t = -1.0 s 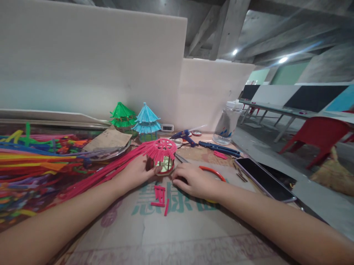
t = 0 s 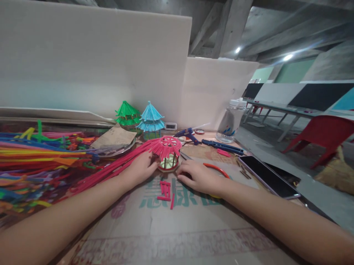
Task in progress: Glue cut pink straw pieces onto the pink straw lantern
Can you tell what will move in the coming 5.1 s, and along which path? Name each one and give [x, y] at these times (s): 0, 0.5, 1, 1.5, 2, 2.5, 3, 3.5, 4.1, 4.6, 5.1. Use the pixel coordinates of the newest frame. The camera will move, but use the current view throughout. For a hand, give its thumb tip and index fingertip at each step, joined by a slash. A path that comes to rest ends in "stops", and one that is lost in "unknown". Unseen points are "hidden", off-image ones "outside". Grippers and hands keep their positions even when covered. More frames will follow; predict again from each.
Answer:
pink straw lantern: [168, 152] [167, 152] [167, 152] [168, 151] [167, 151] [163, 150] stops
blue hot glue gun: [186, 133] [186, 133] [186, 133] [186, 134] [193, 127] [209, 160] [196, 168] [196, 168] [195, 169] stops
left hand: [158, 160]/[156, 166] [166, 163]/[159, 165] [165, 161]/[165, 157] [157, 161]/[160, 160] [156, 161]/[159, 162] [159, 157]/[163, 153] [156, 156]/[159, 152] [155, 158]/[159, 156] [155, 158]/[159, 156] [156, 158]/[160, 155] [156, 157]/[158, 157]
right hand: [178, 177]/[177, 179] [178, 177]/[177, 179] [192, 151]/[198, 159] [191, 137]/[191, 132] [189, 134]/[189, 135] [195, 163]/[193, 164] [185, 175]/[189, 175] [186, 174]/[195, 175] stops

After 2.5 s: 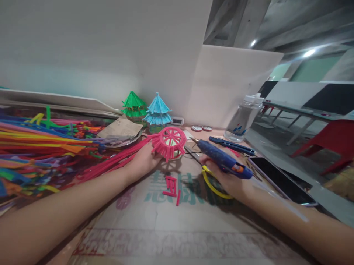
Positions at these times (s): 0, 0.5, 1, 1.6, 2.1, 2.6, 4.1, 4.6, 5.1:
blue hot glue gun: [221, 158] [206, 166] [206, 166] [204, 167] stops
right hand: [206, 160]/[203, 161] [194, 172]/[197, 172] [194, 171]/[203, 173] stops

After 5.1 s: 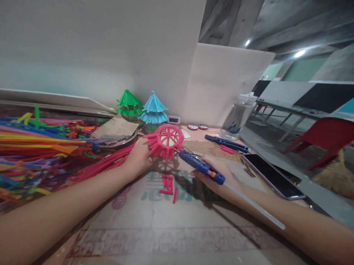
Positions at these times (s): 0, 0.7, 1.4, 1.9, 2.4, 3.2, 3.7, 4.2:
blue hot glue gun: [200, 166] [199, 167] [200, 165] [199, 166] [217, 128] [192, 128] stops
short cut pink straw piece: [175, 195] [175, 195] [175, 195] [175, 195] [175, 195] [175, 195] [174, 195] [181, 146]
left hand: [158, 151]/[161, 150] [158, 150]/[162, 147] [160, 152]/[161, 150] [158, 151]/[161, 148] [160, 150]/[163, 143] [161, 147]/[163, 139] [162, 147]/[163, 142] [163, 153]/[167, 149]
right hand: [191, 171]/[199, 172] [191, 172]/[199, 172] [192, 170]/[197, 170] [191, 171]/[198, 171] [206, 131]/[204, 137] [199, 135]/[199, 132] [174, 194]/[174, 199] [189, 149]/[187, 147]

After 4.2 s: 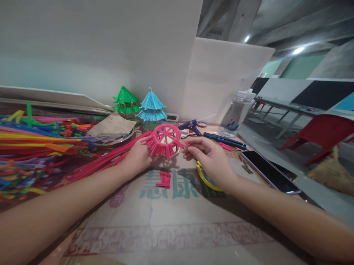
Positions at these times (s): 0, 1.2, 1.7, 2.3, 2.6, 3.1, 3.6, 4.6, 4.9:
pink straw lantern: [165, 141] hidden [168, 145] [170, 145] stops
short cut pink straw piece: [179, 144] [180, 151] [178, 152] hidden hidden hidden hidden hidden hidden
right hand: [187, 146]/[185, 145] [181, 157]/[184, 164] [178, 159]/[180, 163] [178, 162]/[178, 143] [180, 159]/[178, 144] [178, 156]/[176, 146] [179, 157]/[176, 146] [177, 160]/[175, 145] [178, 157]/[177, 147]

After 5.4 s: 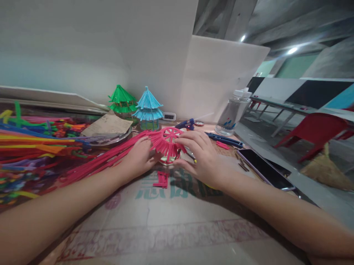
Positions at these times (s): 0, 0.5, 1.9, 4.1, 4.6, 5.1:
pink straw lantern: [168, 145] [166, 142] [161, 137] [164, 141] stops
left hand: [161, 153]/[162, 148] [159, 151]/[159, 149] [155, 147]/[153, 144] [162, 152]/[156, 150] [163, 153]/[163, 144] [159, 148]/[156, 149]
right hand: [174, 161]/[175, 145] [171, 176]/[174, 177] [173, 171]/[177, 174] [173, 174]/[168, 172] [202, 136]/[201, 129] [188, 132]/[190, 130]

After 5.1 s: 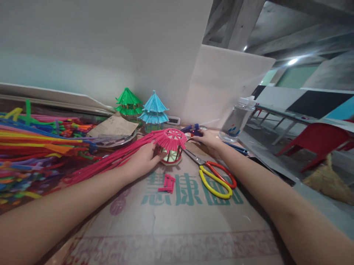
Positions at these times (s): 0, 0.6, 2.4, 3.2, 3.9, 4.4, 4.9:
pink straw lantern: [170, 146] [172, 145] [168, 140] stops
blue hot glue gun: [192, 130] [206, 126] [206, 160] stops
left hand: [165, 152]/[162, 153] [160, 153]/[163, 148] [158, 150]/[159, 144] [158, 150]/[160, 141] [157, 150]/[159, 143] [159, 148]/[161, 141] [160, 149]/[161, 141]
right hand: [193, 137]/[194, 135] [200, 131]/[198, 133] [194, 165]/[203, 166] [195, 165]/[203, 166] [196, 164]/[204, 166] [196, 164]/[204, 166] [196, 166]/[201, 165]

